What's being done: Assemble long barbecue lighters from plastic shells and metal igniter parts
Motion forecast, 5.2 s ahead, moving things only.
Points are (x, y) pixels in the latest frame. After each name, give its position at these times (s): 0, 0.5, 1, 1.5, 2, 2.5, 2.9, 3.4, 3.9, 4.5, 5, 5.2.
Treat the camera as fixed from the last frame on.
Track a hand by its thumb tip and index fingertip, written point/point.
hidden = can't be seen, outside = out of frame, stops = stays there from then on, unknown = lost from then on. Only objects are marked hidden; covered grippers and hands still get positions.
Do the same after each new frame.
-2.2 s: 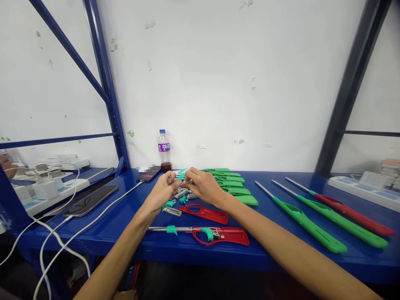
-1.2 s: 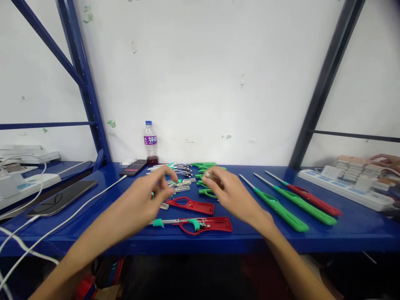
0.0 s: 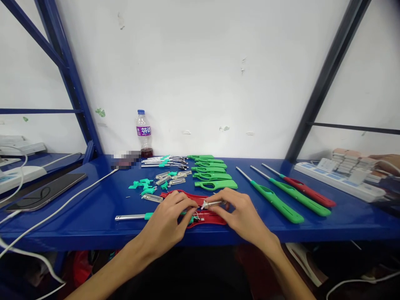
clear lighter fuel tank: (214, 203) (212, 207) (211, 208) (213, 208) (212, 210) (210, 209) (210, 209) (209, 211) (210, 211) (209, 207) (214, 214) (215, 216)
left hand: (194, 208)/(199, 210) (195, 209)/(199, 212) (195, 209)/(200, 212) (195, 208)/(199, 211) (195, 210)/(199, 214) (195, 210)/(199, 214) (194, 208)/(199, 212) (194, 210)/(198, 215) (194, 209)/(200, 213) (178, 205)/(184, 205) (180, 217)/(186, 214) (186, 224)/(194, 220)
right hand: (209, 207)/(204, 203) (207, 211)/(203, 207) (206, 211)/(201, 208) (207, 212)/(202, 209) (208, 214)/(202, 209) (210, 214)/(200, 209) (210, 211)/(201, 206) (211, 212)/(204, 212) (210, 212)/(204, 211) (208, 211)/(202, 204) (209, 219)/(204, 215) (210, 220)/(205, 218)

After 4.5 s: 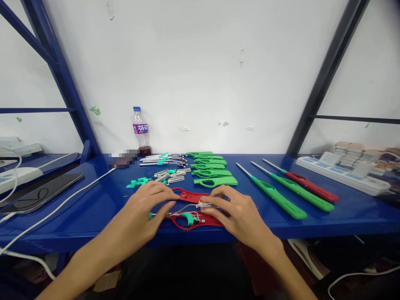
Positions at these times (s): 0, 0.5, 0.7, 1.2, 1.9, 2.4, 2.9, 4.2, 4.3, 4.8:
red plastic shell cover: (189, 196) (189, 196) (189, 196) (189, 196) (189, 196) (189, 196) (189, 196) (205, 211) (205, 212) (201, 218)
clear lighter fuel tank: (208, 205) (213, 212) (215, 215) (217, 216) (216, 219) (217, 219) (215, 218) hidden hidden hidden
left hand: (176, 204)/(182, 203) (178, 216)/(185, 213) (184, 223)/(193, 219) (193, 229)/(196, 221) (193, 227)/(199, 217) (191, 227)/(204, 218) (190, 226)/(203, 219) (159, 213)/(182, 204) (162, 213)/(182, 206) (167, 211)/(180, 212)
right hand: (206, 209)/(200, 202) (208, 217)/(203, 213) (209, 219)/(204, 216) (210, 222)/(204, 217) (210, 220)/(203, 216) (211, 221)/(204, 216) (219, 208)/(211, 198) (202, 223)/(198, 208) (203, 224)/(199, 210) (199, 229)/(195, 217)

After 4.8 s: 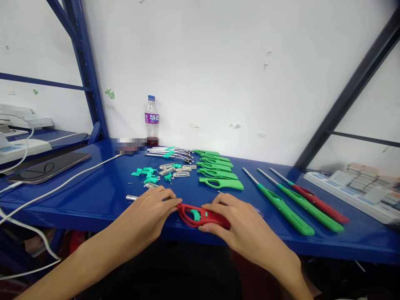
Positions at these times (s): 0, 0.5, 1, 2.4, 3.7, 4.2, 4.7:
red lighter body with metal nozzle: (191, 216) (191, 217) (191, 214) (190, 212) (191, 219) (186, 211) (186, 209)
red plastic shell cover: (205, 216) (203, 218) (200, 215) (203, 213) (206, 221) (201, 212) (197, 212)
left hand: (171, 203)/(183, 206) (170, 202)/(182, 198) (189, 250)/(201, 209) (169, 206)/(177, 204) (174, 206)/(186, 202) (177, 214)/(185, 204) (175, 214)/(181, 215)
right hand: (202, 226)/(199, 214) (208, 214)/(204, 194) (199, 231)/(197, 199) (202, 221)/(197, 202) (206, 221)/(200, 206) (204, 218)/(197, 206) (203, 219)/(193, 208)

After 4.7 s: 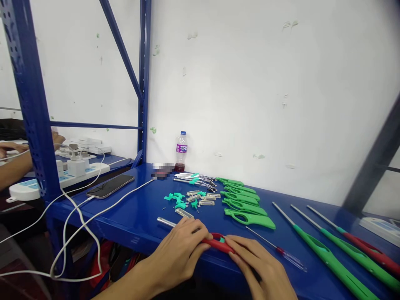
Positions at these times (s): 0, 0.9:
left hand: (205, 244)/(211, 246) (166, 203)/(163, 208)
right hand: (233, 256)/(222, 241) (274, 244)/(273, 232)

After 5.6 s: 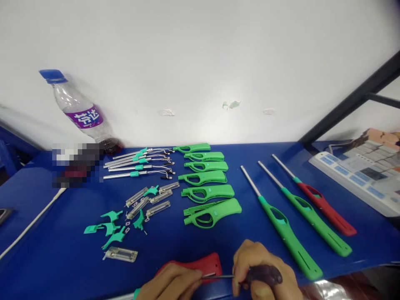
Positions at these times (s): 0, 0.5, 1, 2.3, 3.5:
screwdriver with clear purple handle: hidden (251, 270) (257, 282) (244, 275) (241, 264)

